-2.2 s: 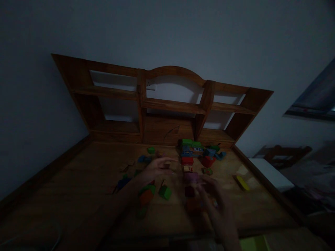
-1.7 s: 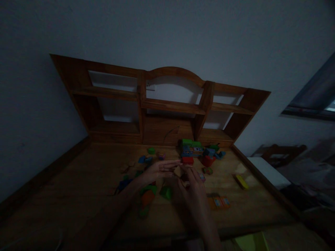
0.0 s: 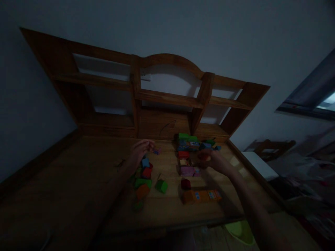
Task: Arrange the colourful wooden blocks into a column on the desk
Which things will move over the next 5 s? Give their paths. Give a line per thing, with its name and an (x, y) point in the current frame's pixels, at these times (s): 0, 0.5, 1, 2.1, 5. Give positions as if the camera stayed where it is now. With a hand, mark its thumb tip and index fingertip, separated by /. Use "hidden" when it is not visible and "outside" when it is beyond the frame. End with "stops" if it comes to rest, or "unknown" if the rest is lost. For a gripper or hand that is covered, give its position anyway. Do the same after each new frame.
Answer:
plain wooden cube: (162, 176) (163, 176) (168, 169) (189, 160) (188, 163)
left hand: (149, 145)/(152, 143) (141, 140)/(143, 140) stops
right hand: (200, 161)/(196, 157) (165, 176)/(165, 178) (172, 171)/(169, 169) (191, 163)/(189, 163) (234, 191)/(231, 193)

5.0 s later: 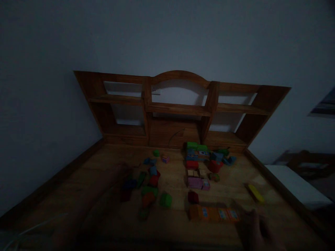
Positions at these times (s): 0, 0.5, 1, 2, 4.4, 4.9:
plain wooden block: hidden (185, 159) (197, 167) (197, 168) hidden hidden
plain wooden block: hidden (137, 165) hidden hidden (142, 151) (190, 168)
right hand: (252, 214)/(251, 216) (251, 214)/(250, 217) (249, 214)/(248, 215) (251, 214)/(248, 217) (248, 213)/(248, 216) (244, 212)/(243, 216)

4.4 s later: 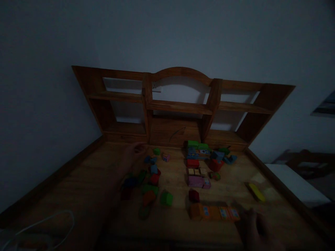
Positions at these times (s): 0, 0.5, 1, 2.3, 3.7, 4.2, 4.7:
plain wooden block: (142, 149) (191, 167) (192, 168) (192, 169) hidden hidden hidden
left hand: (154, 148)/(152, 145) (192, 171)/(193, 168) (192, 173)/(194, 170) (193, 174)/(195, 169) (146, 149)/(144, 151) (149, 154)/(147, 154) unknown

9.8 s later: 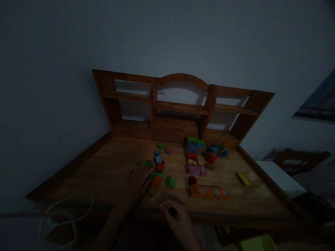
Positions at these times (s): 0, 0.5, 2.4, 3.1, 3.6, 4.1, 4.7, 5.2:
long green wooden block: (157, 174) (147, 179) (202, 141) (202, 141) hidden hidden hidden hidden
plain wooden cube: (167, 149) (167, 149) (167, 149) (167, 149) (167, 149) (168, 149) (173, 142) (199, 158)
left hand: (148, 178)/(155, 169) (143, 183)/(143, 175) unknown
right hand: (162, 206)/(160, 211) (161, 212)/(158, 200) (202, 142)/(199, 140) (202, 143)/(198, 139) (188, 137)/(188, 133) (168, 153)/(169, 151) (172, 143)/(173, 141) (197, 160)/(194, 159)

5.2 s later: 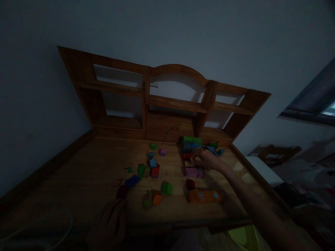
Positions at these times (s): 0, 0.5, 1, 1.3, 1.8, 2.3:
left hand: (122, 211)/(125, 200) (122, 210)/(125, 200) (122, 211)/(125, 200) (122, 209)/(126, 199) (126, 198)/(125, 188) (140, 181)/(139, 170)
right hand: (195, 162)/(192, 161) (194, 163)/(193, 164) (195, 164)/(193, 164) (197, 156)/(196, 155) (155, 208)/(150, 196) (154, 211)/(148, 198)

